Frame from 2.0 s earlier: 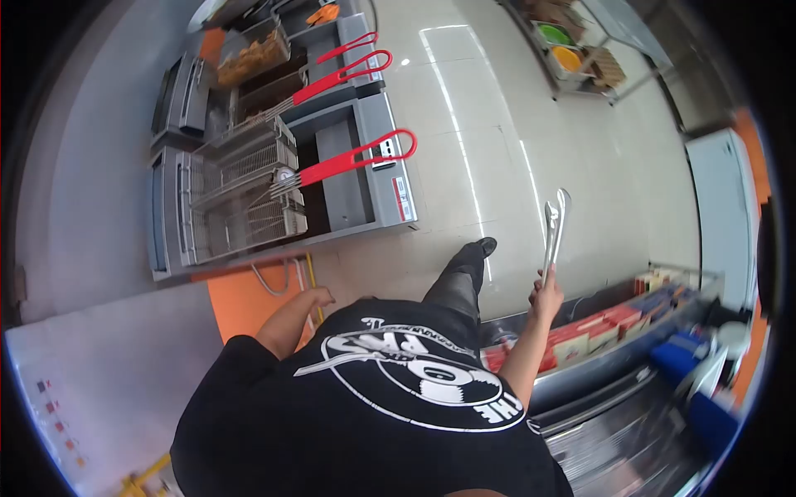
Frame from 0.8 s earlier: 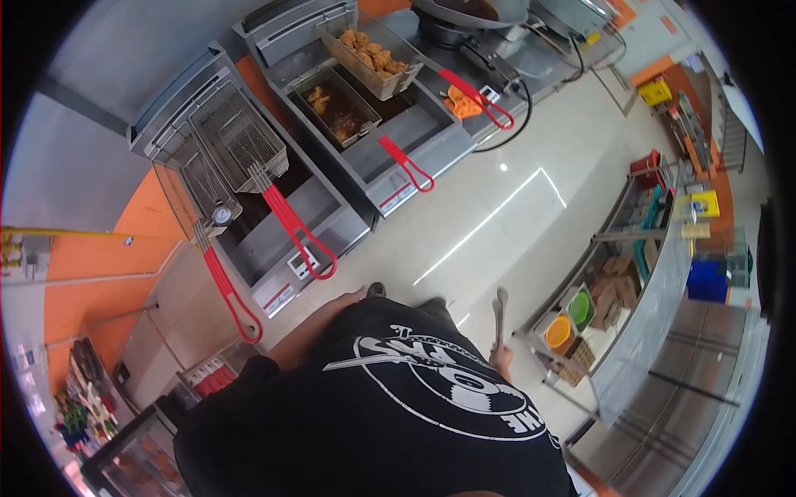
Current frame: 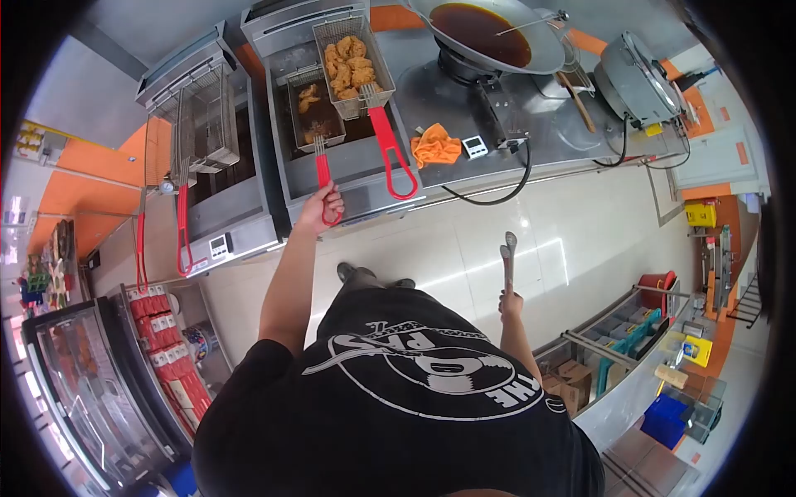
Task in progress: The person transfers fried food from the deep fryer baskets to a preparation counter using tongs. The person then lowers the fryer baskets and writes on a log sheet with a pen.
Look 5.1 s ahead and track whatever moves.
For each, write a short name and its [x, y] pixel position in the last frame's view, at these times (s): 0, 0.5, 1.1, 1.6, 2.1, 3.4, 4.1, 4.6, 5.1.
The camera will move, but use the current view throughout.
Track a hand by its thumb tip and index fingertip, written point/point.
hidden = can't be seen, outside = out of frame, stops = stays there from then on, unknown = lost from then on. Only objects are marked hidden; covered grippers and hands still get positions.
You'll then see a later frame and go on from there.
metal tongs: [509, 267] [490, 286] [482, 230] [481, 244] [472, 229] [466, 233] [477, 226] [507, 250] [453, 74]
left hand: [331, 183]/[335, 190] [333, 186]/[329, 197] [338, 202]/[329, 208] [339, 214]/[328, 216] [335, 196]/[323, 200] [332, 197]/[323, 200] [334, 193]/[325, 200] [338, 198]/[331, 205] [311, 296]/[320, 293]
right hand: [509, 282]/[501, 294] [494, 296]/[489, 310] [487, 246]/[483, 259] [486, 255]/[484, 269] [479, 241]/[475, 257] [471, 243]/[468, 258] [484, 241]/[481, 256] [509, 270]/[507, 278] [466, 158]/[466, 148]

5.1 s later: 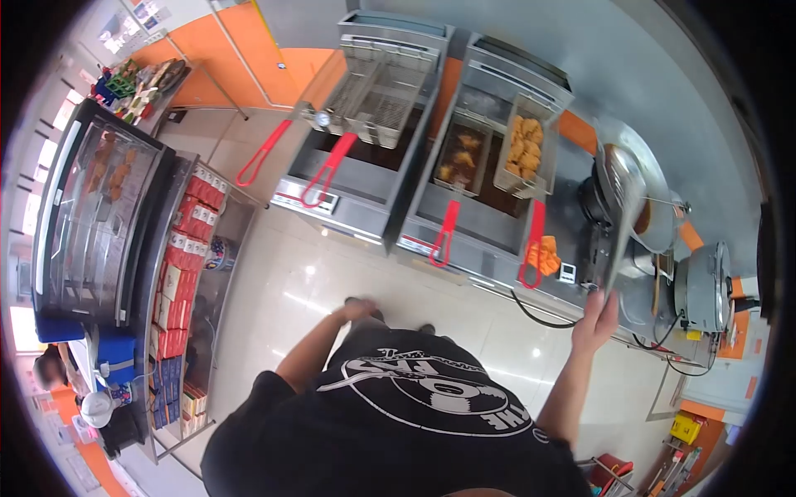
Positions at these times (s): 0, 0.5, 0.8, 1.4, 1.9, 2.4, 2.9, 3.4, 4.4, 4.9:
metal tongs: [623, 234] [387, 110] hidden hidden hidden hidden hidden hidden hidden hidden
left hand: [372, 300]/[378, 302] [272, 326]/[275, 331] [331, 376]/[333, 370] [347, 429]/[353, 424] [272, 465]/[282, 461] outside/[255, 495] outside outside outside outside
right hand: [597, 292]/[597, 283] [400, 105]/[418, 103] [414, 76]/[426, 74] [212, 350]/[214, 348] [219, 421]/[230, 419] [194, 434]/[193, 427] [177, 491]/[180, 486] [165, 485]/[165, 481] outside outside

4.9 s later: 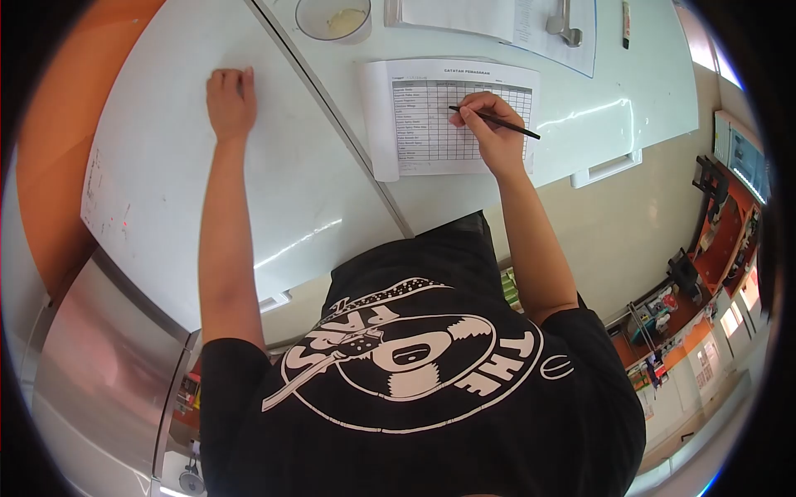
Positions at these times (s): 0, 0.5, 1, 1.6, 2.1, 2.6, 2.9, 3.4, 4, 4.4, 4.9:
black pen: [495, 121] [495, 110] [499, 119] [459, 109] [457, 109] [457, 108] [456, 111] [458, 111] [456, 112] [456, 112] [495, 101]
right hand: [465, 113]/[466, 112] [472, 101]/[474, 95] [471, 104]/[473, 100] [430, 96]/[439, 91] [429, 96]/[439, 93] [431, 93]/[440, 92] [430, 96]/[441, 92] [431, 96]/[440, 95] [432, 99]/[442, 96] [432, 99]/[442, 95] [469, 91]/[471, 92]

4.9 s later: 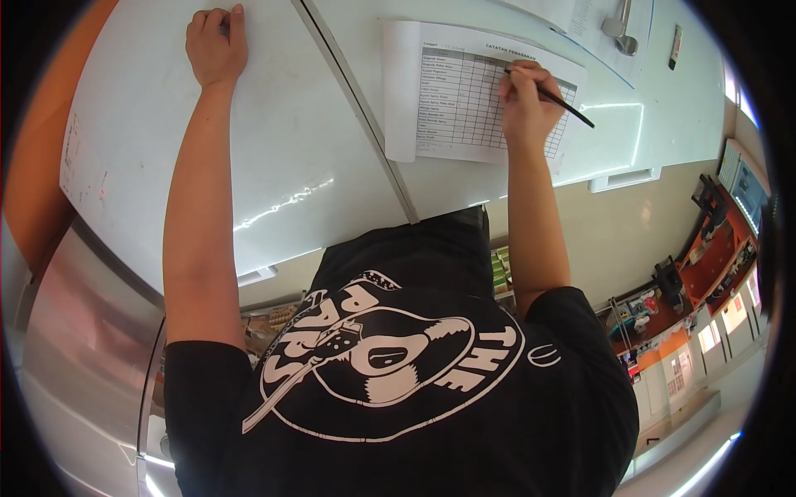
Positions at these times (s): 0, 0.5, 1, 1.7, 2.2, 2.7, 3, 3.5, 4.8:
black pen: [551, 98] [551, 135] [551, 136] [551, 136] [550, 137] [499, 149] [494, 145] stops
right hand: [513, 75]/[516, 77] [519, 113]/[524, 115] [518, 114]/[522, 114] [518, 114]/[522, 115] [518, 114]/[521, 115] [462, 125]/[474, 119] [462, 122]/[472, 116] stops

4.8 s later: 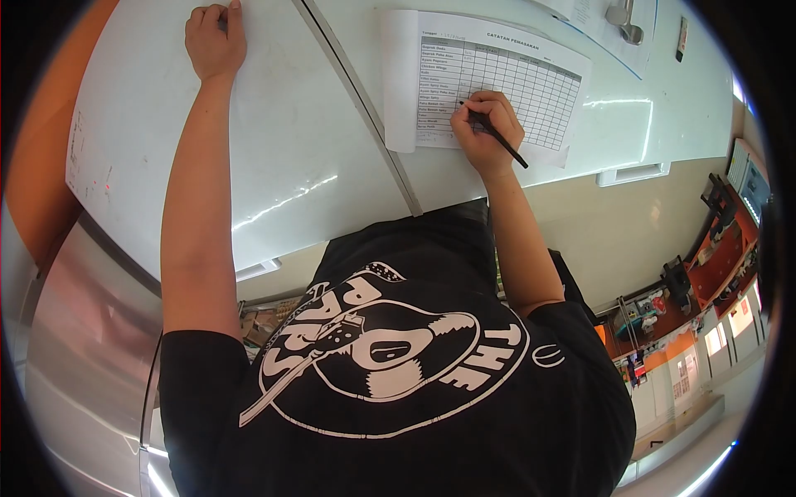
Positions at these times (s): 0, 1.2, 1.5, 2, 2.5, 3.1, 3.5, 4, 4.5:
black pen: [494, 134] [550, 126] [581, 171] [523, 230] [514, 217] [486, 165] [478, 167] [478, 168] [544, 172]
left hand: [235, 1]/[223, 20] [236, 3]/[227, 18] [235, 4]/[227, 18] [227, 7]/[224, 16] [326, 191]/[320, 189] [408, 211]/[421, 178] [416, 201]/[422, 168] [412, 204]/[423, 168] [359, 207]/[352, 200]
right hand: [464, 106]/[474, 107] [511, 106]/[514, 106] [553, 145]/[555, 140] [491, 217]/[493, 214] [484, 203]/[488, 199] [450, 155]/[459, 150] [448, 153]/[456, 151] [449, 156]/[457, 151] [513, 149]/[513, 150]

